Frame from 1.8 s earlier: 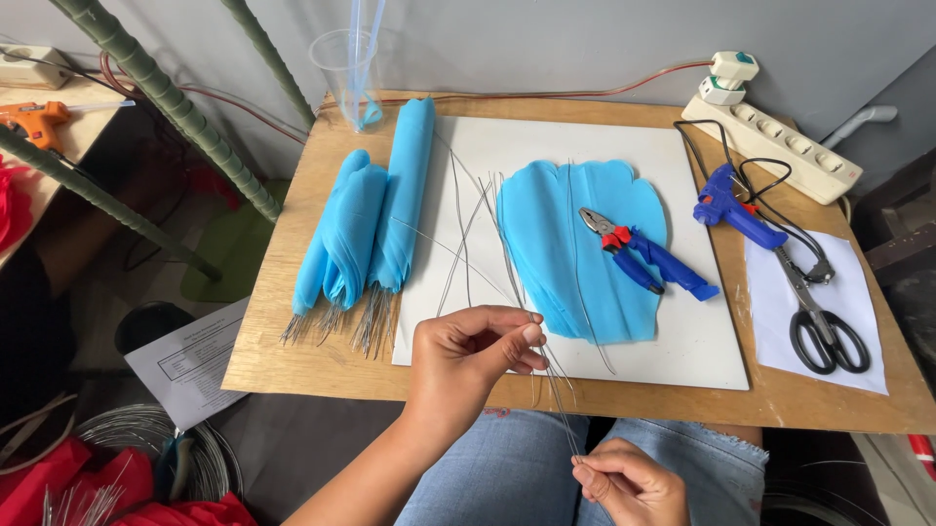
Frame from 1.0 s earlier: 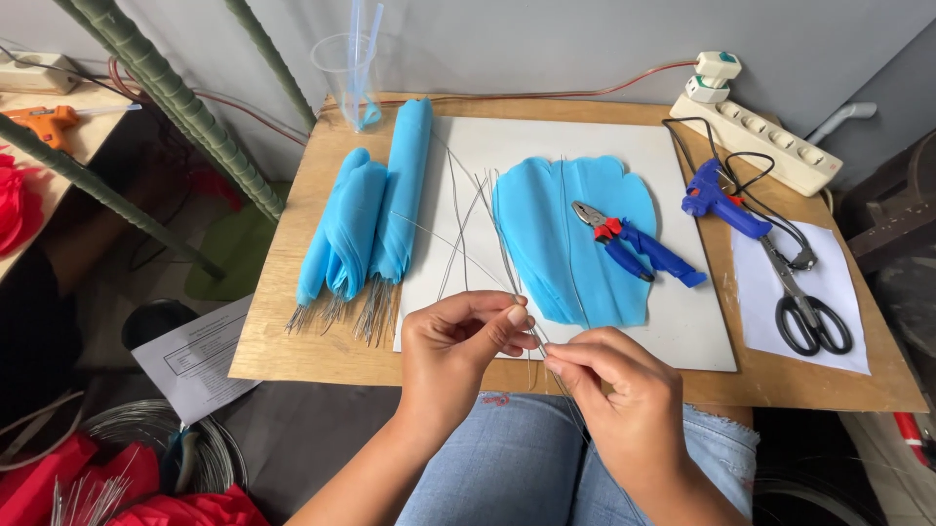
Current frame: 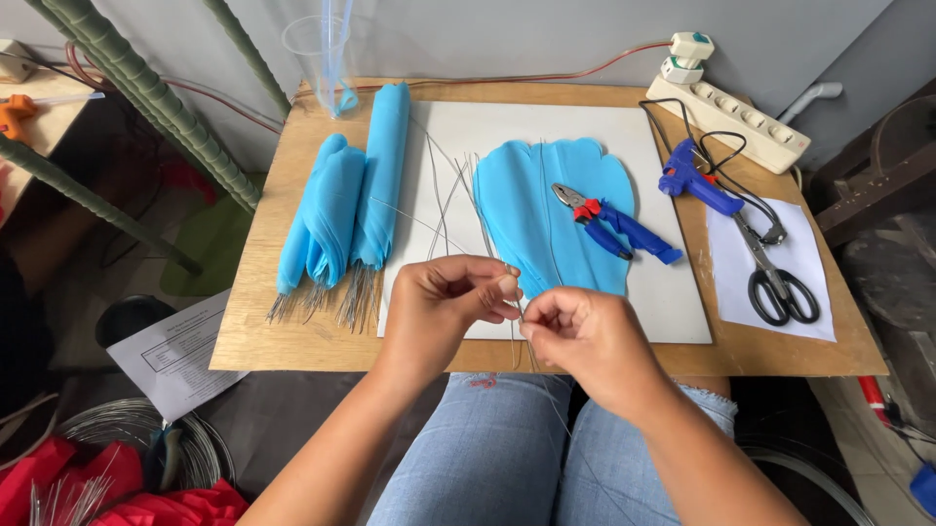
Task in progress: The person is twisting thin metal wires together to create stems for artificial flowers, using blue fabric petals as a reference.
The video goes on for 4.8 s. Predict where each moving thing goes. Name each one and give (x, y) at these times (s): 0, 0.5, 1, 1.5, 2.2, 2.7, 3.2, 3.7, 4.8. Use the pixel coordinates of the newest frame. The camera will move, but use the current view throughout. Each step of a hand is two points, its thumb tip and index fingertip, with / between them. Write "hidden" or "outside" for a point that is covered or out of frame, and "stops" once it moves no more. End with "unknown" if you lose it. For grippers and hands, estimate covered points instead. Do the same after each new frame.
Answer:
pair of thin metal wires: (525, 327) (552, 347) (550, 342) (531, 316) (558, 327) (533, 299) (511, 287) (546, 252) (429, 268)
left hand: (520, 284)/(514, 276) (560, 363)/(561, 357) (543, 329)/(538, 334) (534, 319)/(534, 324) (571, 397)/(574, 385) (566, 376)/(568, 384) (556, 360)/(557, 359) (584, 400)/(581, 395) (552, 373)/(554, 376)
right hand: (528, 334)/(522, 326) (541, 319)/(544, 326) (555, 337)/(548, 323) (554, 353)/(556, 364) (555, 345)/(559, 347) (561, 341)/(558, 328) (566, 391)/(569, 393) (577, 376)/(578, 381) (581, 407)/(585, 396)

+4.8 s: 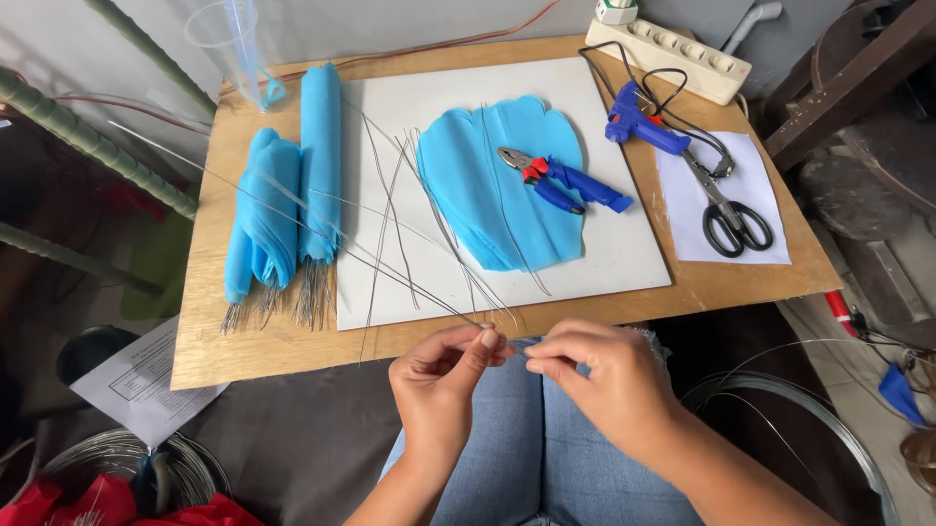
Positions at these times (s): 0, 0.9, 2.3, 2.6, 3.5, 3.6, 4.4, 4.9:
blue and red pliers: (556, 180) (556, 180) (556, 180) (556, 180) (569, 169) (579, 169) (606, 426) (608, 435)
pair of thin metal wires: (351, 251) (350, 249) (370, 430) (498, 352) (483, 346) (482, 347) (510, 371) (525, 375)
long silver wire: hidden hidden (697, 422) (670, 346) (626, 359) (619, 354) (664, 363) (673, 356)
left hand: (492, 338)/(496, 339) (483, 342)/(492, 345) (494, 348)/(510, 348) (493, 357)/(511, 361) (476, 351)/(494, 358) (476, 350)/(496, 356) (497, 370)/(516, 382) (516, 379)/(541, 384)
right hand: (527, 366)/(529, 354) (523, 361)/(517, 360) (518, 330)/(506, 335) (549, 338)/(539, 342) (549, 172)/(564, 167) (569, 173)/(589, 180) (623, 430)/(595, 434) (621, 444)/(590, 436)

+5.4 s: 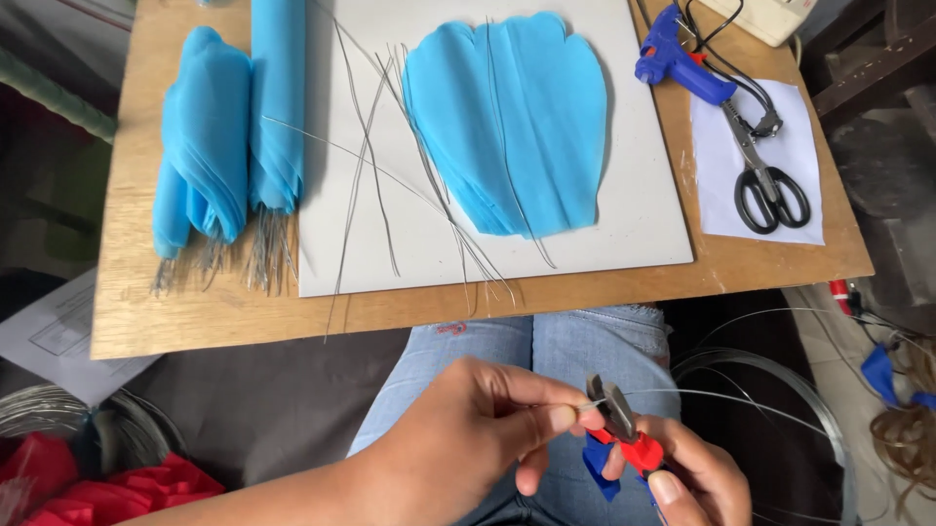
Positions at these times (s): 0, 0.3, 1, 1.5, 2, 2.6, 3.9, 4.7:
blue and red pliers: (635, 459) (670, 460) (695, 453) (687, 457) (683, 459) (675, 461) (585, 404) (607, 409)
pair of thin metal wires: (581, 408) (582, 409) (567, 397) (582, 407) (579, 416) (576, 427) (554, 419) (603, 447)
long silver wire: (724, 397) (710, 398) (725, 398) (736, 408) (731, 419) (734, 425) (711, 434) (782, 424)
left hand: (576, 412)/(606, 426) (604, 423)/(618, 462) (605, 419)/(642, 459) (646, 430)/(667, 450) (654, 445)/(678, 459) (644, 455)/(663, 469) (555, 401)/(579, 416) (580, 426)/(598, 440)
right hand: (653, 471)/(616, 429) (683, 465)/(651, 425) (716, 465)/(685, 409) (697, 463)/(669, 408) (692, 460)/(643, 416) (642, 464)/(656, 425) (549, 386)/(560, 389) (567, 402)/(569, 395)

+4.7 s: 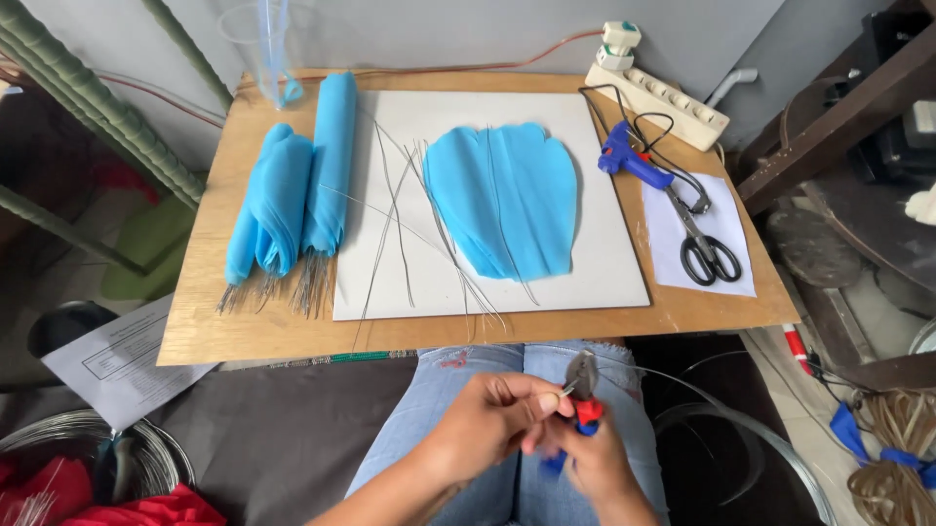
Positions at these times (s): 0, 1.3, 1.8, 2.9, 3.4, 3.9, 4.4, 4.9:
blue and red pliers: (579, 416) (574, 297) (565, 239) stops
pair of thin metal wires: (562, 393) (426, 193) stops
long silver wire: (687, 386) (660, 344) hidden (496, 360) (497, 354) (487, 358) (477, 364) (485, 359)
left hand: (550, 398)/(564, 411) (545, 261)/(556, 260) (470, 165)/(503, 159) (483, 256)/(475, 198) (486, 278)/(497, 250) (468, 272)/(479, 249) (445, 264)/(458, 280) (463, 275)/(473, 286)
right hand: (547, 412)/(549, 407) (552, 306)/(571, 280) (553, 469)/(534, 448) (518, 434)/(497, 434) (517, 419)/(493, 421) (512, 422)/(490, 432) stops

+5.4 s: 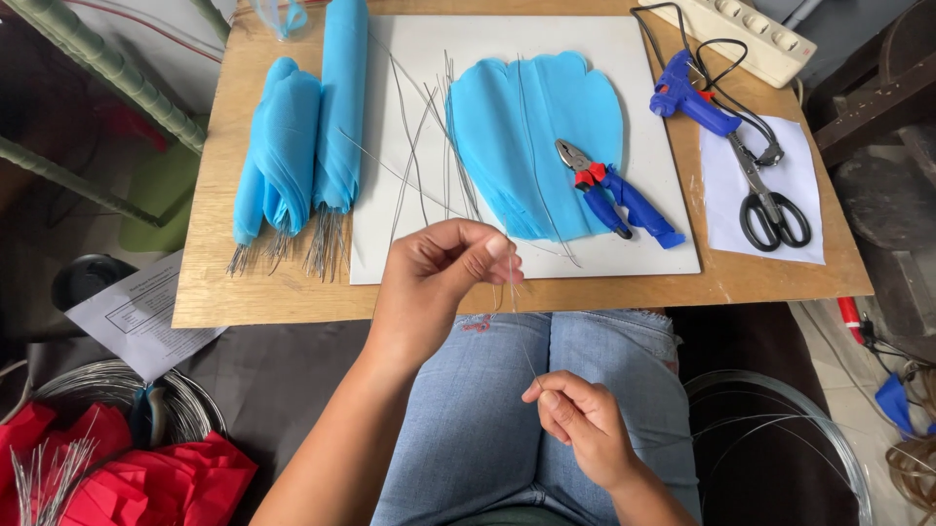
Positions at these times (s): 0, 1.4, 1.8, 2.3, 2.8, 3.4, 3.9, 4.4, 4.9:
long silver wire: (522, 339) (539, 336) (537, 331) (543, 337) (551, 343) (520, 311) (538, 326) (563, 361) (569, 362)
left hand: (505, 247)/(514, 250) (516, 265)/(523, 266) (511, 268)/(516, 272) (529, 297)/(517, 291) (547, 318)/(539, 300) (519, 300)/(501, 296) (519, 312)/(502, 308) (552, 341)/(536, 330) (566, 354)/(550, 343)
right hand: (547, 394)/(527, 402) (561, 388)/(542, 396) (566, 381)/(545, 389) (568, 378)/(546, 382) (571, 381)/(545, 384) (586, 369)/(565, 372) (587, 375)/(567, 380) (596, 395)/(566, 369) (598, 395)/(572, 369)

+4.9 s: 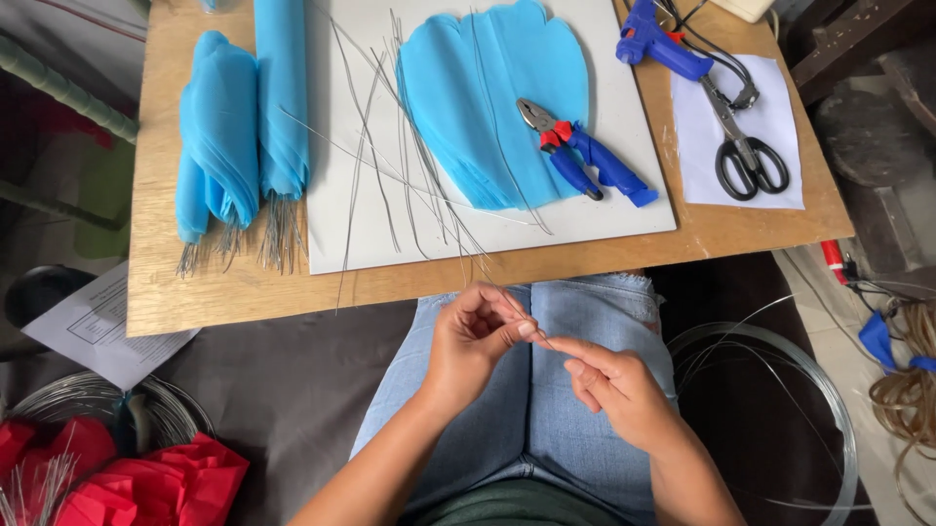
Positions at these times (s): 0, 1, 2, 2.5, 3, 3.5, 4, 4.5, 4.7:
long silver wire: (540, 333) (507, 310) (483, 307) (478, 286) (620, 224) (637, 220) (660, 224) (722, 236) (783, 232)
thin dark wire piece: (496, 126) (496, 126) (496, 126) (496, 126) (496, 126) (496, 126) (497, 122) (514, 86) (549, 113)
left hand: (534, 326)/(517, 316) (433, 239)/(454, 231) (341, 197)/(368, 205) (386, 213)/(414, 218) (500, 212)/(501, 193) (498, 227)/(506, 225) (487, 138)/(497, 146) (524, 57)/(547, 64) (546, 82)/(533, 82)
right hand: (574, 364)/(546, 340) (574, 373)/(544, 356) (587, 390)/(562, 397) (569, 377)/(542, 379) (648, 321)/(613, 316) (660, 318)/(623, 315) (682, 316)/(638, 317) (706, 318)/(679, 299) (729, 325)/(707, 302)

